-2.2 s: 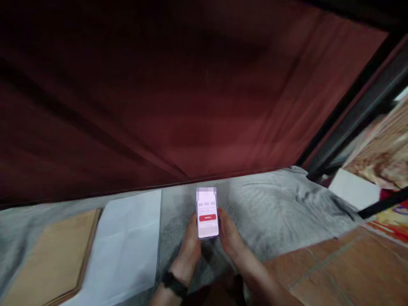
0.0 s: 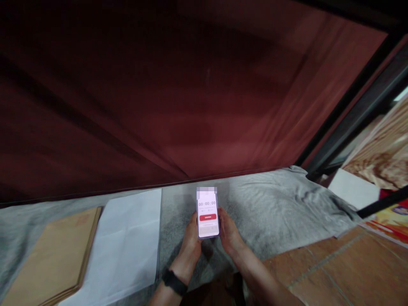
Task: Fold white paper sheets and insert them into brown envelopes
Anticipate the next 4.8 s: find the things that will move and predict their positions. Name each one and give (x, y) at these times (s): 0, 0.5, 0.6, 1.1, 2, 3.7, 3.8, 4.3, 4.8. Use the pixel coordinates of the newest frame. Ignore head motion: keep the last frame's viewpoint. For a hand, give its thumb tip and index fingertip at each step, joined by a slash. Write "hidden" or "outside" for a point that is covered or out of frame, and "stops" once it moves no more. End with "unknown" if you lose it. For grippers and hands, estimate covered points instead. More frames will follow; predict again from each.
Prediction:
purple smartphone: (207, 212) (208, 212) (208, 212) (214, 210) (228, 205) (267, 201) (268, 201) (269, 202) (264, 199)
right hand: (219, 209)/(213, 213) (220, 209)/(213, 213) (220, 209)/(214, 213) (224, 206)/(219, 211) (235, 203)/(229, 206) (269, 199)/(268, 201) unknown

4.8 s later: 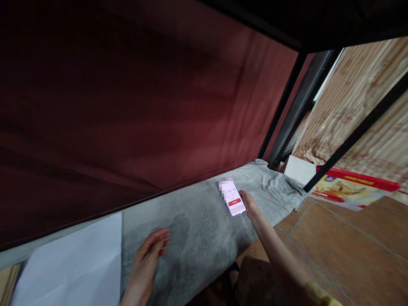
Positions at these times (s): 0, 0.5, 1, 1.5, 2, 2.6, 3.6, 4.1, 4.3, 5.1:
white paper sheet: (71, 264) (71, 264) (71, 264) (71, 264) (71, 264) (71, 264) outside (81, 273) (120, 251) (151, 227)
left hand: (166, 236)/(166, 231) (170, 235)/(171, 232) (161, 236)/(162, 231) (111, 268)/(94, 261) (81, 283)/(77, 283) outside (36, 304)/outside (55, 279)/(57, 269) (93, 261)/(94, 251) (134, 245)/(137, 242)
right hand: (238, 192)/(238, 197) (240, 190)/(237, 195) (241, 191)/(239, 196) (239, 197)/(239, 200) (168, 229)/(168, 229) (122, 256)/(122, 259) (108, 264)/(108, 267) (146, 233)/(150, 232) (166, 225)/(168, 222) (188, 210)/(190, 206)

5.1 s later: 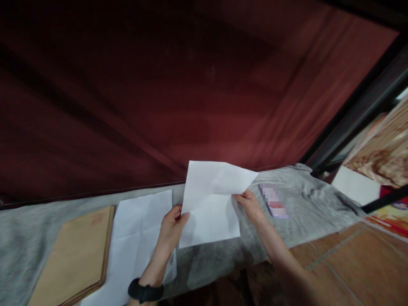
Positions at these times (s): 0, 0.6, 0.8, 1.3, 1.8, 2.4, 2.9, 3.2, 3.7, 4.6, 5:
white paper sheet: (212, 201) (222, 229) (221, 225) (218, 229) (219, 226) (215, 217) (214, 212) (214, 209) stops
left hand: (191, 213)/(190, 212) (182, 210)/(187, 203) (181, 220)/(185, 204) (198, 236)/(198, 220) (221, 290)/(226, 245) (198, 239)/(197, 245) (196, 220)/(194, 224) (194, 216)/(189, 208) (197, 218)/(192, 207) (194, 213)/(189, 204) (194, 213)/(190, 205)
right hand: (233, 196)/(233, 194) (237, 198)/(241, 200) (236, 200)/(237, 205) (240, 218)/(228, 210) (240, 241)/(231, 234) (243, 226)/(244, 233) (239, 218)/(241, 224) (239, 216)/(240, 221) (237, 212)/(238, 218) unknown

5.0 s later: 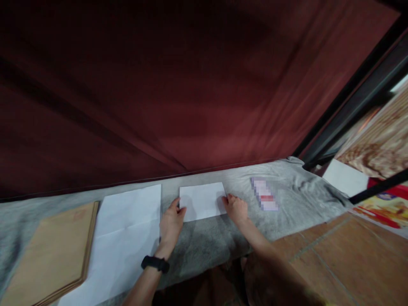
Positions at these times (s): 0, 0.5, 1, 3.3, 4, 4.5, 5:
white paper sheet: (203, 201) (204, 202) (204, 201) (208, 206) (203, 217) stops
left hand: (183, 208)/(180, 200) (184, 208)/(183, 202) (202, 209)/(201, 197) (197, 212)/(190, 204) (186, 228)/(185, 209) (206, 213)/(200, 200) (203, 214)/(194, 200)
right hand: (225, 199)/(228, 202) (203, 207)/(200, 198) (200, 214)/(198, 200) (207, 227)/(206, 230) (202, 222)/(198, 208) (207, 217)/(201, 206) (213, 202)/(211, 191)

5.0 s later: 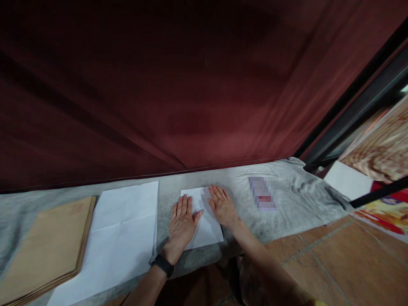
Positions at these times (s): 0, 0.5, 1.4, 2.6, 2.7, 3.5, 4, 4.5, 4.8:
white paper sheet: (201, 215) (201, 216) (200, 214) (199, 210) (198, 210) (198, 205) (197, 201) stops
left hand: (199, 212)/(190, 198) (197, 231)/(194, 215) (195, 247)/(200, 229) (187, 239)/(194, 232) (188, 240)/(195, 234) (183, 222)/(184, 227) (181, 210)/(182, 208) (182, 211)/(180, 202) (182, 211)/(180, 203)
right hand: (210, 201)/(208, 189) (200, 209)/(198, 196) (212, 236)/(204, 222) (217, 239)/(206, 224) (219, 236)/(208, 224) (216, 212)/(217, 218) (214, 202)/(213, 206) (212, 199)/(213, 200) (212, 199)/(213, 199)

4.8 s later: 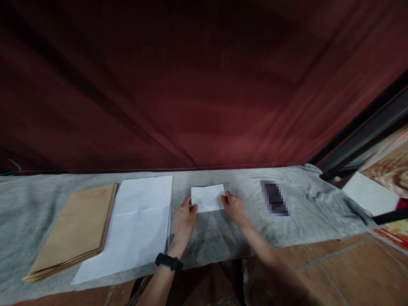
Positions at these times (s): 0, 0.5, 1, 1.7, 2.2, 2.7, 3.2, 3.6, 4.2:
left hand: (195, 206)/(192, 198) (191, 209)/(190, 202) (191, 209)/(189, 202) (205, 214)/(202, 202) (200, 217)/(202, 202) (195, 217)/(190, 202) (193, 218)/(188, 203) (202, 211)/(203, 196) (202, 216)/(202, 202)
right hand: (223, 198)/(224, 198) (221, 202)/(222, 201) (220, 202)/(222, 197) (222, 200)/(223, 197) (199, 210)/(196, 198) (210, 210)/(209, 196) (224, 204)/(222, 192) (207, 211)/(201, 200) (215, 209)/(214, 196)

